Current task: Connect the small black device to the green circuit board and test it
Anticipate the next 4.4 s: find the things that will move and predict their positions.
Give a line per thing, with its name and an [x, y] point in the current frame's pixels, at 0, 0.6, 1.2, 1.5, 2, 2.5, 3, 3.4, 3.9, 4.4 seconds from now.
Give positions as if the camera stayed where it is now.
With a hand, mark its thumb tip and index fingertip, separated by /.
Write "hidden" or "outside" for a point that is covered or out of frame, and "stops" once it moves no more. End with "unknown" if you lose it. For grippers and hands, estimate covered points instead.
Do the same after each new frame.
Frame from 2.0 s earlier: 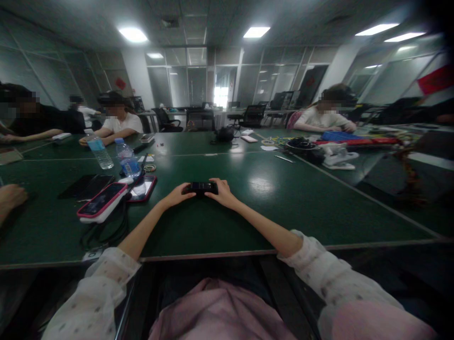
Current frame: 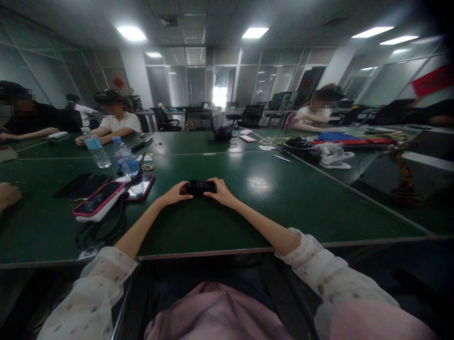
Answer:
black device cover: [202, 187] [215, 175] [216, 178] [215, 179] [213, 173] [203, 181] [202, 187] stops
right hand: [205, 194]/[207, 182] [216, 180]/[222, 172] [216, 181]/[224, 173] [217, 184]/[222, 174] [216, 179]/[220, 168] [207, 188]/[208, 175] [207, 196]/[205, 182] stops

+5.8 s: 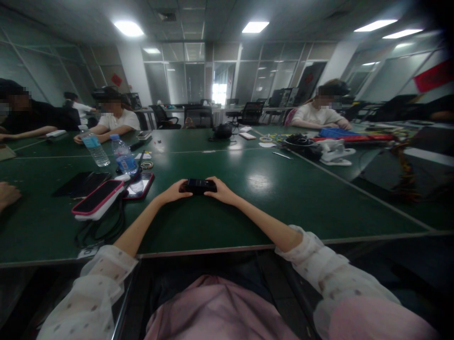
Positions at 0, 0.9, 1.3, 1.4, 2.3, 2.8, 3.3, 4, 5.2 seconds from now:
black device cover: [202, 185] [216, 174] [215, 176] [215, 176] [215, 176] [205, 176] [202, 181] [202, 186] [203, 187]
right hand: [206, 194]/[205, 180] [218, 180]/[222, 170] [217, 182]/[221, 173] [216, 180]/[221, 173] [217, 182]/[221, 174] [209, 181]/[213, 171] [207, 190]/[208, 178] [206, 196]/[207, 183] [208, 195]/[204, 182]

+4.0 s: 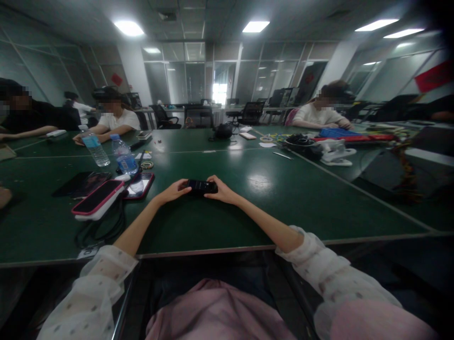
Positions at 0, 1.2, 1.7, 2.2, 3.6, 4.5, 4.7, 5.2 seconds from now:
right hand: [206, 196]/[207, 183] [208, 195]/[204, 182] [209, 191]/[206, 179] [209, 187]/[206, 180] [206, 190]/[206, 181] [206, 190]/[208, 182] [206, 188]/[208, 182] [208, 184]/[209, 178]

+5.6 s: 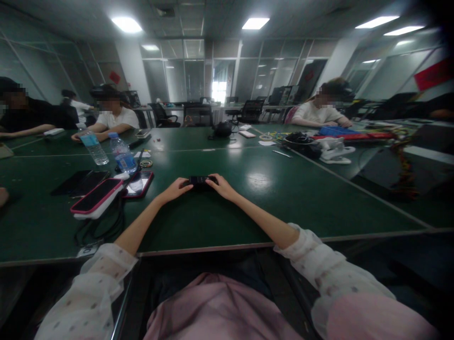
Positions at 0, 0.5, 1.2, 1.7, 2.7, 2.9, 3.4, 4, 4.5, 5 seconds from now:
black device cover: [203, 180] [202, 182] [207, 172] [220, 173] [220, 174] [220, 174] [220, 174] [218, 173] [204, 177] [201, 183]
right hand: [208, 181]/[208, 176] [206, 189]/[206, 175] [211, 178]/[215, 168] [221, 177]/[228, 170] [221, 177]/[228, 171] [221, 177]/[228, 171] [221, 177]/[228, 171] [220, 177]/[225, 168] [208, 182]/[210, 170] [205, 194]/[204, 178]

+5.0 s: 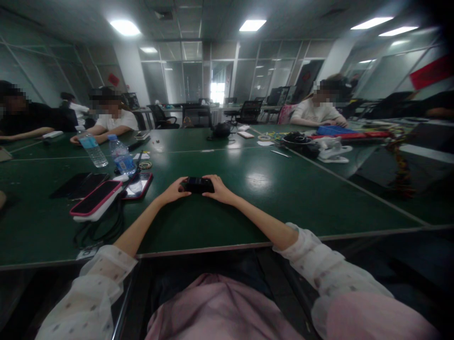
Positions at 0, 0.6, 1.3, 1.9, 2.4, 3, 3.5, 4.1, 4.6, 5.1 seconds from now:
black device cover: [200, 184] [200, 182] [201, 186] [202, 186] [201, 185] [201, 183] [202, 182] [217, 166] [212, 175] [209, 177]
left hand: [191, 193]/[190, 178] [191, 193]/[190, 179] [189, 184]/[193, 182] [190, 187]/[193, 181] [190, 188]/[192, 180] stops
right hand: [204, 194]/[203, 178] [206, 183]/[206, 175] [204, 191]/[203, 182] [204, 192]/[203, 181] [204, 190]/[204, 178] [204, 185]/[206, 178] [205, 189]/[207, 176] [219, 171]/[225, 164] [214, 179]/[219, 171] [214, 182]/[215, 173]

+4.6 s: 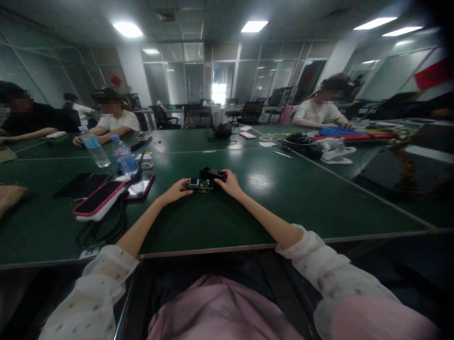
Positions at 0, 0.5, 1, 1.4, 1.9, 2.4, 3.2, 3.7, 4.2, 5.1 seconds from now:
black device cover: [214, 176] [211, 177] [210, 178] [211, 178] [217, 172] [212, 171] [214, 172] [213, 172] [212, 169] [204, 176]

